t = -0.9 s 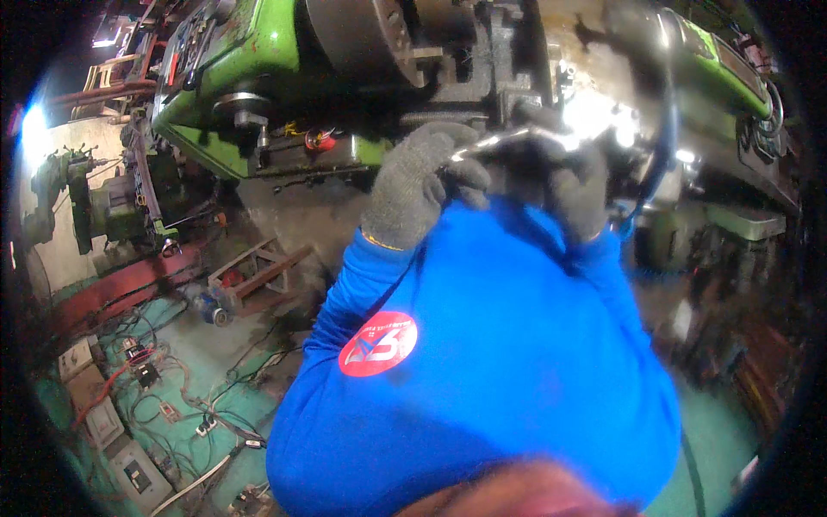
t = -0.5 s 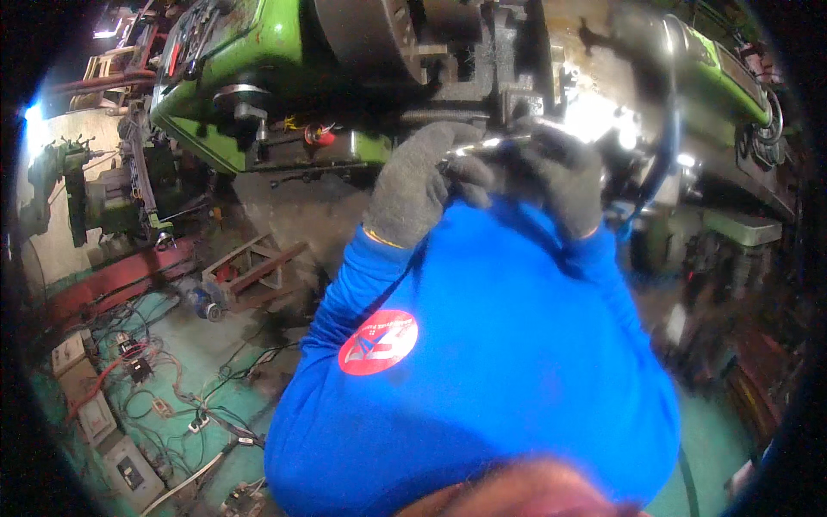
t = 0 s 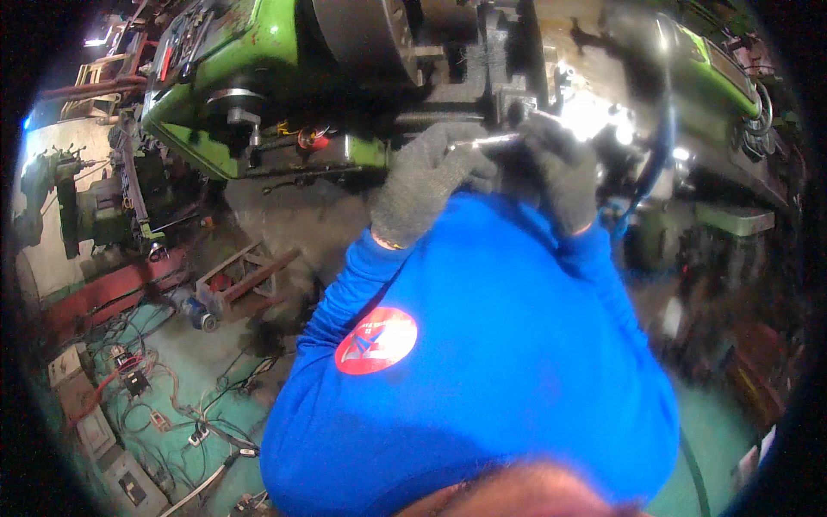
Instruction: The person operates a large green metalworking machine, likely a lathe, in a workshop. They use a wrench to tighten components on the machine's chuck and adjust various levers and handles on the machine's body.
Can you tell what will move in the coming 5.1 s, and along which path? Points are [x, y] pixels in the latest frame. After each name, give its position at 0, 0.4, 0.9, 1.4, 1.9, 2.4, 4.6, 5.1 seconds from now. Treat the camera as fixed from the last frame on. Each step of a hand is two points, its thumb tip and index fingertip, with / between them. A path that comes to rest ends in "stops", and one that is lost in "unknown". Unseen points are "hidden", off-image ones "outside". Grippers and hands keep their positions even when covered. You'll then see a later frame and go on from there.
long shiny metal socket tool: [486, 141] [463, 138] [366, 112] [332, 121] [339, 120] [330, 103] [404, 134] [473, 157]
short steel wrench handle: [545, 116] [591, 140] [639, 170] [649, 171] [651, 172] [647, 171] [599, 203] [602, 188]
left hand: [474, 145]/[478, 136] [431, 135]/[445, 135] [328, 109]/[358, 115] [299, 116]/[328, 115] [307, 115]/[335, 111] [305, 104]/[326, 98] [412, 146]/[420, 134] [466, 165]/[470, 146]
right hand: [526, 140]/[523, 120] [595, 125]/[588, 99] [629, 131]/[636, 105] [634, 114]/[642, 108] [636, 113]/[641, 109] [638, 112]/[644, 110] [614, 139]/[615, 113] [615, 130]/[609, 104]

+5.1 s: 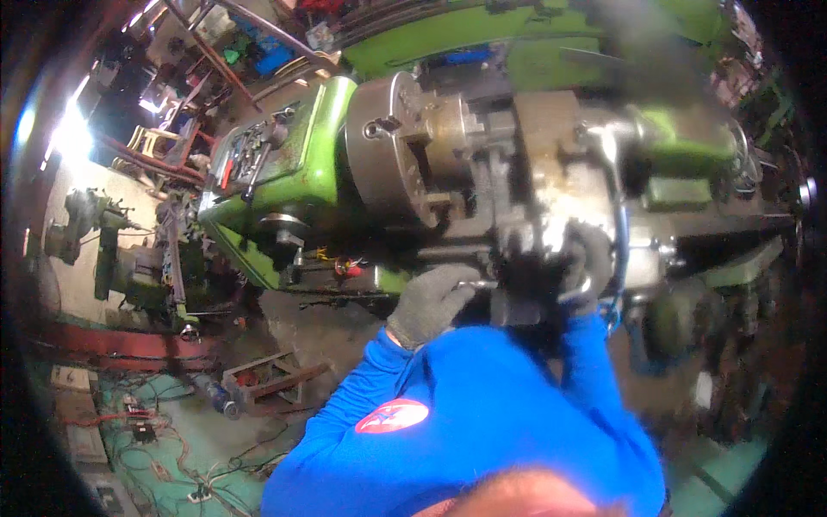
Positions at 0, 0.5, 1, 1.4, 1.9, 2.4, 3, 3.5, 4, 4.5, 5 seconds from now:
long shiny metal socket tool: [476, 284] [410, 300] [416, 323] [476, 349] [547, 389] [562, 380] [455, 328] [409, 289] [415, 286] [460, 305] [531, 310]
short steel wrench handle: [575, 292] [461, 332] [434, 353] [489, 378] [556, 410] [572, 404] [483, 352] [491, 317] [468, 283] [495, 290] hidden
left hand: [470, 291]/[473, 276] [400, 307]/[407, 293] [393, 319]/[393, 311] [405, 340]/[401, 312] [473, 389]/[469, 359] [478, 380]/[476, 352] [449, 338]/[459, 316] [401, 288]/[414, 287] [401, 285]/[416, 283] [441, 299]/[454, 284] [511, 313]/[516, 298]
right hand: [578, 244]/[577, 222] [442, 305]/[439, 281] [437, 347]/[439, 329] [490, 367]/[494, 357] [561, 405]/[561, 394] [574, 394]/[572, 388] [475, 343]/[472, 334] [488, 326]/[495, 319] [455, 313]/[463, 294] [478, 323]/[487, 316] [548, 329]/[554, 320]

